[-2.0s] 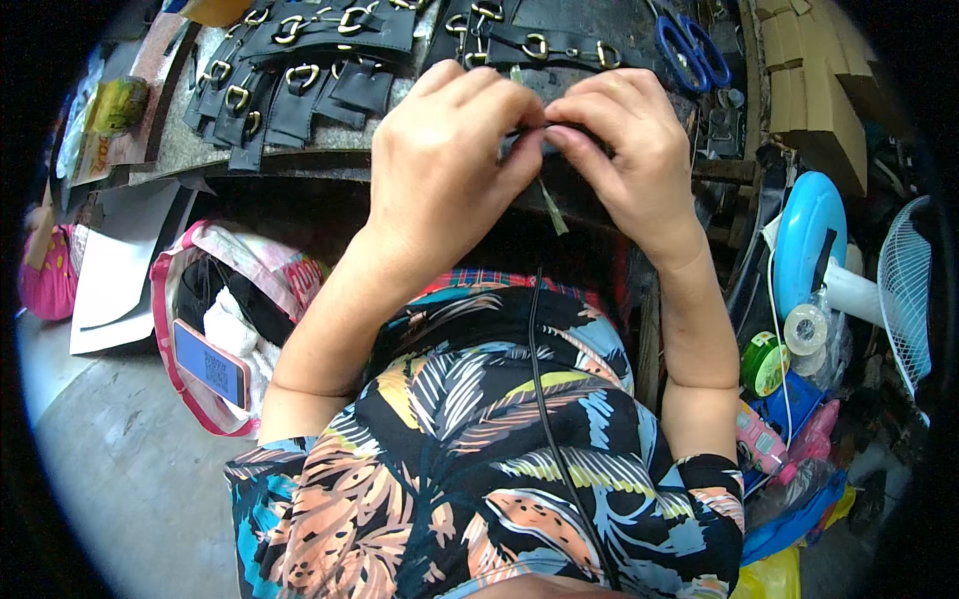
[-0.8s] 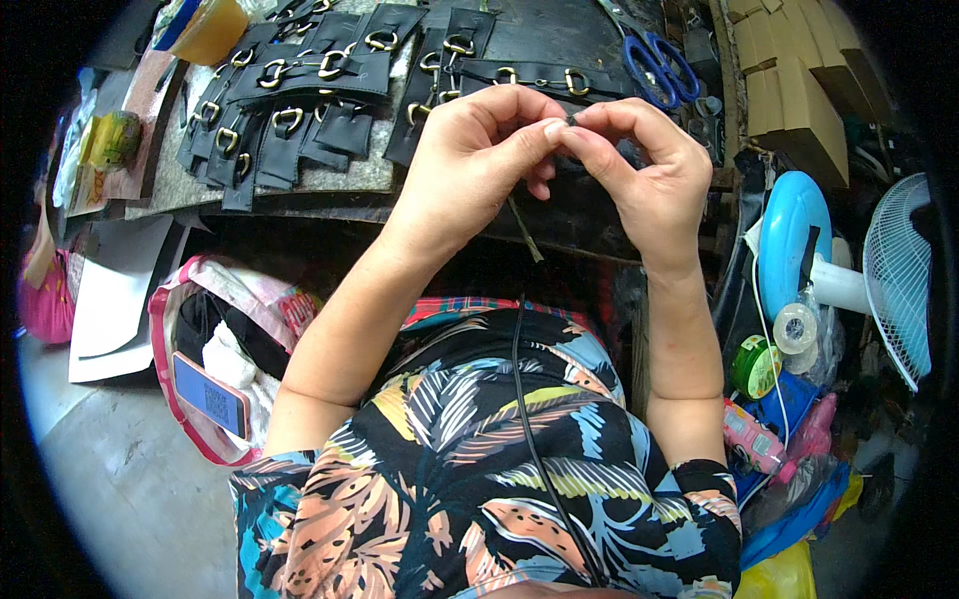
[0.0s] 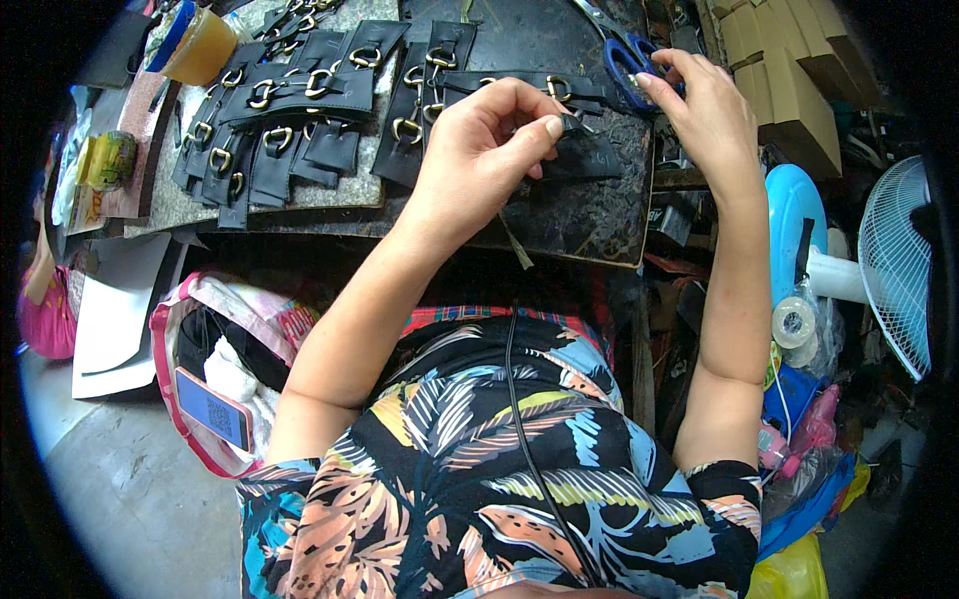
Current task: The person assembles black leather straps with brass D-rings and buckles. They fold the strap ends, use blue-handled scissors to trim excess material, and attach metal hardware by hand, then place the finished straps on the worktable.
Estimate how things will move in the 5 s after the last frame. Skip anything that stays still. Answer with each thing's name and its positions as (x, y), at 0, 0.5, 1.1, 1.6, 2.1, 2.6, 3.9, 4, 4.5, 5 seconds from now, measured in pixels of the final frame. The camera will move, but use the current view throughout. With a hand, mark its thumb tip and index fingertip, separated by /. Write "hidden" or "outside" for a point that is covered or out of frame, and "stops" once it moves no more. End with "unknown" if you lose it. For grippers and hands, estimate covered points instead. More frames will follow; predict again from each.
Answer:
blue-handled scissors: (616, 40) (671, 75) (668, 78) (669, 230) (663, 239) (660, 241) (621, 84) stops
brass double D-ring buckle with thin leather tabs: (566, 126) (582, 123) (606, 148) hidden hidden hidden (567, 119) (561, 120) (565, 149) (555, 164)
left hand: (554, 125)/(560, 123) (579, 130)/(574, 126) (598, 149)/(595, 143) (589, 126)/(584, 124) (590, 135)/(582, 134) (592, 143)/(583, 139) (525, 124)/(528, 97) (515, 123)/(514, 98) (534, 155)/(535, 133) (488, 142)/(486, 117)
right hand: (639, 72)/(655, 46) (612, 150)/(623, 103) (605, 138)/(616, 93) (649, 296)/(683, 256) (646, 295)/(673, 264) (635, 295)/(668, 270) (569, 142)/(556, 118) (577, 143)/(564, 115) (611, 142)/(588, 126) (588, 179)/(591, 155)

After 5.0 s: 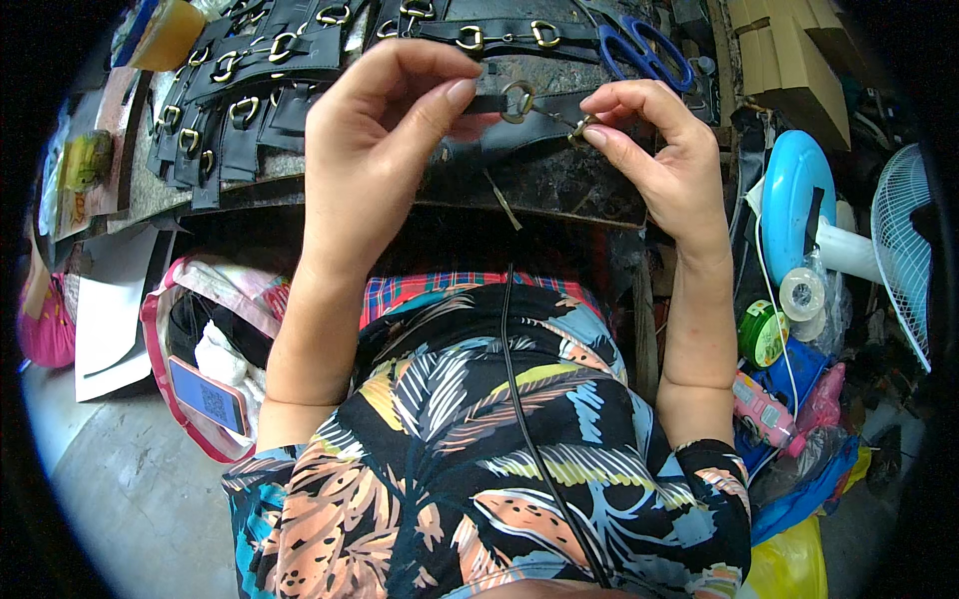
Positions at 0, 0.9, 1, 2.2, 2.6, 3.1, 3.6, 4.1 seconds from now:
blue-handled scissors: (616, 27) (616, 27) (616, 27) (616, 27) (616, 27) (608, 20) (664, 93) (651, 185)
brass double D-ring buckle with thin leather tabs: (548, 115) (582, 134) (584, 134) (582, 95) (571, 112) (549, 76) (552, 62) (553, 62)
left hand: (471, 92)/(468, 65) (543, 144)/(555, 103) (559, 144)/(569, 108) (570, 106)/(559, 96) (554, 109)/(547, 103) (545, 81)/(549, 86) (548, 70)/(550, 73) (548, 71)/(548, 68)
right hand: (586, 132)/(589, 106) (588, 149)/(594, 134) (589, 145)/(595, 128) (585, 104)/(587, 93) (577, 98)/(579, 98) (632, 63)/(647, 45) (688, 145)/(682, 110) (634, 260)/(673, 200)

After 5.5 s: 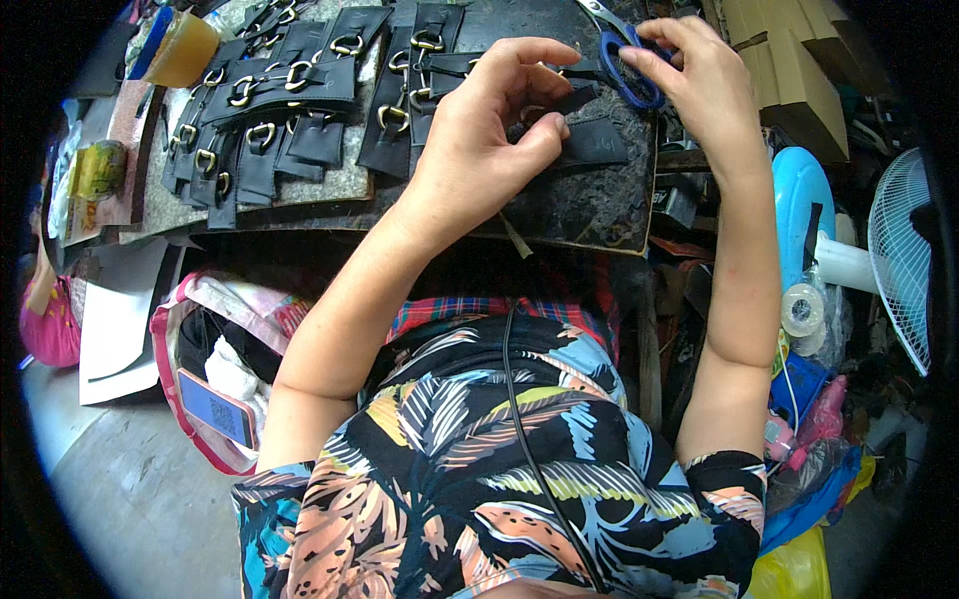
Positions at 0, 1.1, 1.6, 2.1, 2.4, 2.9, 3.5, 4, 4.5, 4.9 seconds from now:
brass double D-ring buckle with thin leather tabs: (551, 105) (538, 143) (536, 149) (550, 157) (551, 157) (550, 157) (556, 164) (551, 158) (487, 175) (509, 158)
wide black leather strap: (572, 145) (539, 156) (531, 161) (538, 158) (541, 161) (537, 160) (542, 159) (527, 158) (493, 179) (501, 162)
left hand: (555, 124)/(569, 59) (486, 174)/(501, 150) (484, 197)/(492, 171) (475, 195)/(483, 174) (461, 158)/(465, 141) (472, 195)/(466, 157) (477, 189)/(468, 173) (480, 186)/(471, 171) (474, 182)/(471, 157) (468, 174)/(468, 134)
right hand: (622, 56)/(642, 41) (599, 139)/(620, 138) (575, 165)/(575, 131) (589, 172)/(593, 138) (601, 126)/(597, 101) (586, 122)/(581, 107) (597, 162)/(586, 140) (535, 123)/(541, 72) (505, 178)/(501, 155) (518, 166)/(520, 151)

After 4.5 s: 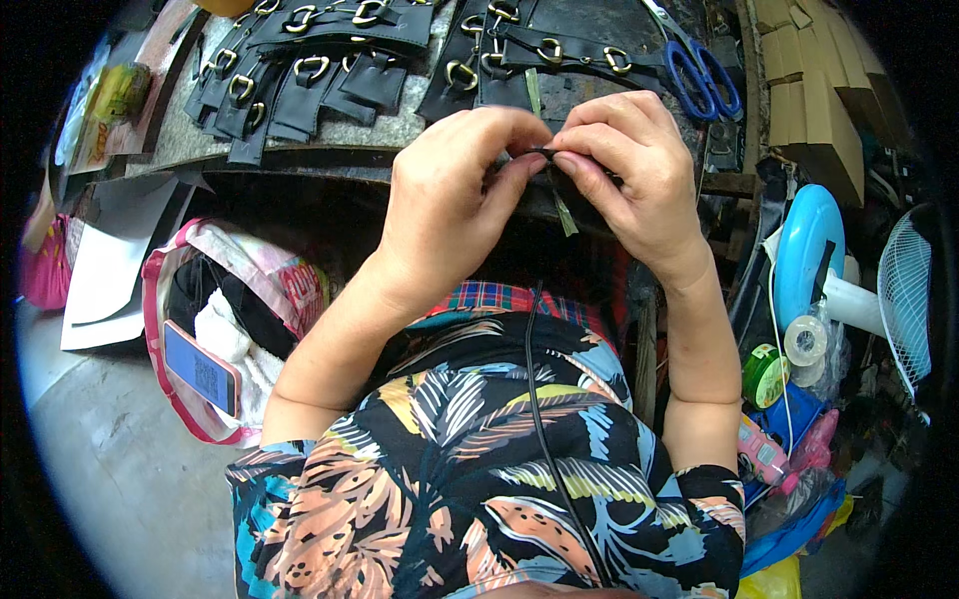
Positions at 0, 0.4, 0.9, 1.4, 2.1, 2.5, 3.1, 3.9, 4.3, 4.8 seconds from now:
blue-handled scissors: (676, 39) (676, 39) (676, 39) (676, 39) (715, 66) (624, 328) (618, 329) (645, 302) (683, 66) (684, 62)
brass double D-ring buckle with thin leather tabs: (545, 153) (569, 141) (585, 152) (614, 75) (634, 129) (634, 129) (634, 129) (634, 129) (634, 129) (651, 81)
wide black leather strap: (548, 159) (557, 144) (576, 147) (585, 160) (567, 176) (570, 175) (572, 173) (565, 161) (551, 163) (564, 160)
left hand: (530, 158)/(535, 130) (521, 150)/(531, 109) (564, 143)/(567, 112) (538, 149)/(546, 114) (515, 180)/(514, 136) (524, 185)/(520, 137) (531, 182)/(533, 133) (514, 161)/(514, 124) (488, 170)/(488, 127) (517, 157)/(523, 112)
right hand: (560, 160)/(561, 135) (575, 151)/(580, 136) (581, 163)/(592, 150) (613, 90)/(613, 82) (703, 113)/(704, 101) (646, 405)/(615, 362) (628, 409)/(602, 361) (636, 346)/(653, 337) (700, 93)/(717, 92) (653, 90)/(655, 72)

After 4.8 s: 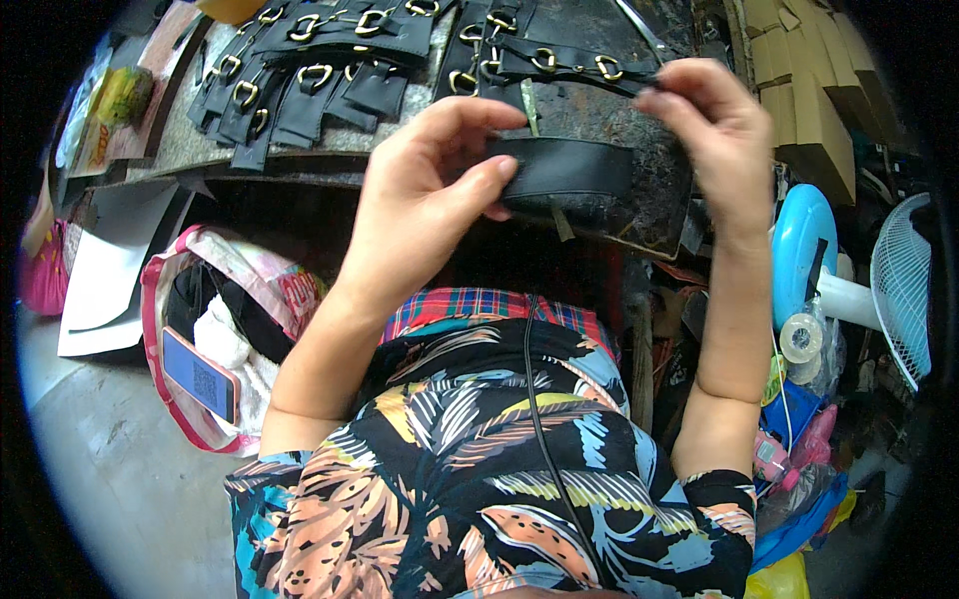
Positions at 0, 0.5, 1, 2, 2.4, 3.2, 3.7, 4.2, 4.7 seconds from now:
brass double D-ring buckle with thin leather tabs: (641, 88) (571, 167) hidden hidden (578, 156) (571, 162) (600, 195) (592, 187) (592, 176)
wide black leather strap: (559, 166) (564, 164) (590, 161) (614, 168) (599, 158) (594, 167) (594, 155) (578, 156) (598, 160)
left hand: (514, 164)/(518, 120) (552, 162)/(555, 117) (562, 170)/(565, 128) (554, 173)/(575, 150) (556, 161)/(566, 120) (550, 176)/(550, 156) (555, 152)/(572, 137) (524, 145)/(524, 133) (554, 162)/(541, 149)
right hand: (643, 97)/(645, 79) (572, 180)/(590, 163) (572, 178)/(588, 150) (556, 170)/(578, 158) (572, 163)/(590, 157) (563, 173)/(589, 174) (574, 160)/(586, 165) (604, 144)/(594, 142) (572, 174)/(583, 162)

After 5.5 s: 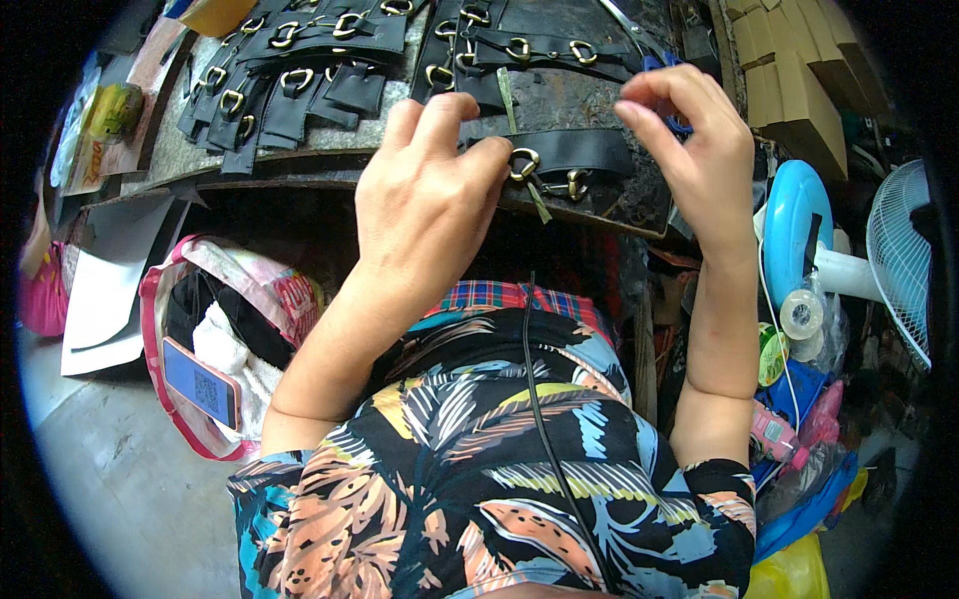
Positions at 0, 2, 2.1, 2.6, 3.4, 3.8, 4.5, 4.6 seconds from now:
brass double D-ring buckle with thin leather tabs: (550, 183) (598, 141) (602, 134) (603, 113) (603, 101) (609, 131) (618, 138) (618, 141)
wide black leather strap: (557, 151) (604, 136) (611, 128) (594, 104) (591, 62) (596, 72) (591, 94) (591, 98)
left hand: (487, 166)/(493, 148) (576, 167)/(573, 131) (583, 160)/(576, 125) (605, 63)/(588, 46) (562, 26)/(576, 25) (569, 30)/(580, 33) (553, 49)/(572, 67) (558, 60)/(573, 73)
right hand: (609, 120)/(623, 94) (625, 135)/(630, 116) (624, 124)/(628, 104) (604, 63)/(604, 60) (599, 51)/(611, 46) (596, 75)/(606, 73) (586, 85)/(577, 82) (584, 89)/(575, 87)

